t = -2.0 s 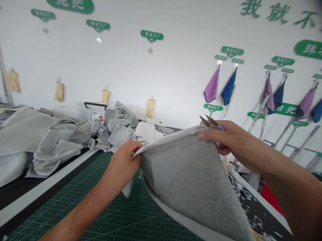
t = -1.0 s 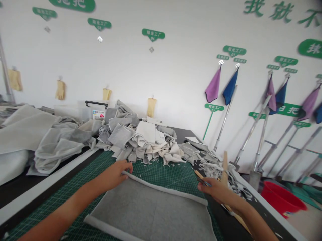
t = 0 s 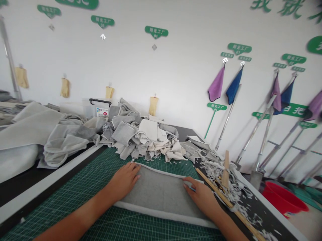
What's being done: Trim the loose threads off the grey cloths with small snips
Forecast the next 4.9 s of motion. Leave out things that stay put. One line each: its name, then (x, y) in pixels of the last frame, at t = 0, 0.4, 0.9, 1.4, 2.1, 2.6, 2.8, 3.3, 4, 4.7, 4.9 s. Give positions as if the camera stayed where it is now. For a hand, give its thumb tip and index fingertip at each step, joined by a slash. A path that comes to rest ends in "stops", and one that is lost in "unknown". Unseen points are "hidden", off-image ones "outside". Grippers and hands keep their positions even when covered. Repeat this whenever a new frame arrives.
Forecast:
grey cloth with pale edging: (161, 194) (161, 194) (159, 196) (170, 197) (171, 198) (172, 197) (172, 197) (172, 198) stops
small blue thread snips: (191, 187) (191, 186) (174, 182) (139, 173) (142, 173) (144, 172) (144, 171) (146, 169) stops
left hand: (139, 175)/(143, 168) (135, 171)/(134, 171) (134, 176)/(137, 172) (136, 171)/(136, 173) (136, 166)/(133, 173) (136, 168)/(138, 168) (136, 166)/(137, 169) (136, 165)/(138, 165) (137, 167)/(139, 168) stops
right hand: (187, 185)/(184, 181) (188, 184)/(186, 180) (171, 180)/(168, 179) (138, 174)/(137, 170) (140, 171)/(140, 170) (141, 170)/(140, 170) (141, 170)/(141, 168) (144, 166)/(141, 172) (142, 167)/(140, 172) (143, 165)/(141, 171) (142, 166)/(141, 169)

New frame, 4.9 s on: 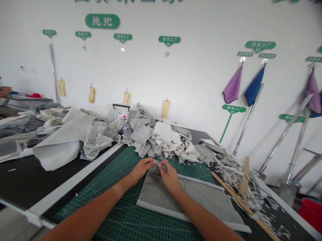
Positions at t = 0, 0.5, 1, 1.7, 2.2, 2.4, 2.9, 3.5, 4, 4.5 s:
grey cloth with pale edging: (190, 195) (189, 195) (190, 196) (190, 196) (190, 196) (190, 196) (190, 196) (189, 196) (187, 194) (157, 187)
small blue thread snips: (163, 166) (161, 164) (161, 165) (161, 166) (161, 166) (161, 166) (161, 166) (164, 164) (165, 163) (178, 170)
left hand: (156, 162)/(158, 165) (156, 162)/(158, 163) (156, 162)/(157, 165) (156, 163)/(158, 166) (156, 164)/(157, 167) (157, 164)/(157, 167) (157, 164)/(158, 167) (156, 163)/(157, 166) (149, 161)/(151, 163) (128, 162)/(130, 163)

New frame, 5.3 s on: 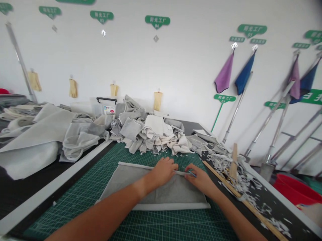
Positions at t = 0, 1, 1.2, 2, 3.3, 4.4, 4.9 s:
grey cloth with pale edging: (160, 191) (149, 181) (148, 181) (148, 180) stops
small blue thread snips: (190, 173) (191, 174) (194, 172) (194, 168) (194, 171) (194, 169) (195, 168)
left hand: (175, 173)/(176, 172) (177, 172)/(178, 173) (177, 169)/(178, 171) (181, 174)/(180, 172) (181, 173)/(180, 178) (180, 169)/(181, 171) (177, 165)/(179, 171)
right hand: (187, 175)/(187, 172) (185, 176)/(186, 174) (188, 174)/(188, 172) (187, 170)/(188, 173) (185, 171)/(184, 171) (186, 169)/(186, 173) (188, 167)/(187, 170)

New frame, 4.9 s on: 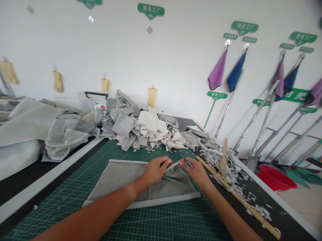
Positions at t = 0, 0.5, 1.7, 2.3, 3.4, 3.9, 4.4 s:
grey cloth with pale edging: (138, 177) (151, 184) (140, 178) stops
small blue thread snips: (188, 162) (188, 162) (184, 168) (184, 167) (179, 166) stops
left hand: (170, 160)/(172, 166) (167, 157)/(171, 161) (177, 171)/(176, 168) (173, 167)/(175, 168) stops
right hand: (181, 162)/(180, 165) (182, 161)/(181, 165) (178, 166)/(178, 168) (178, 165)/(177, 168) (178, 164)/(180, 173) stops

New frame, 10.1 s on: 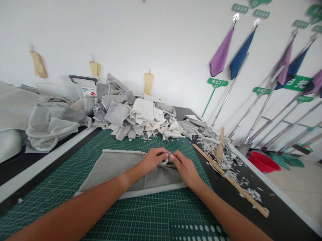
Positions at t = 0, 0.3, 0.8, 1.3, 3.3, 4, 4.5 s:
grey cloth with pale edging: (134, 166) (134, 166) (134, 166) (133, 166) (155, 133) (146, 174) (145, 181)
small blue thread snips: (173, 155) (173, 156) (177, 154) (178, 158) hidden (176, 144) (180, 145)
left hand: (169, 155)/(170, 158) (170, 155)/(170, 159) (169, 153)/(170, 157) (164, 146)/(166, 149) unknown
right hand: (173, 156)/(174, 162) (173, 156)/(174, 163) (172, 154)/(174, 159) (174, 159)/(176, 163) (297, 77)/outside (170, 144)/(174, 150) (172, 145)/(173, 147)

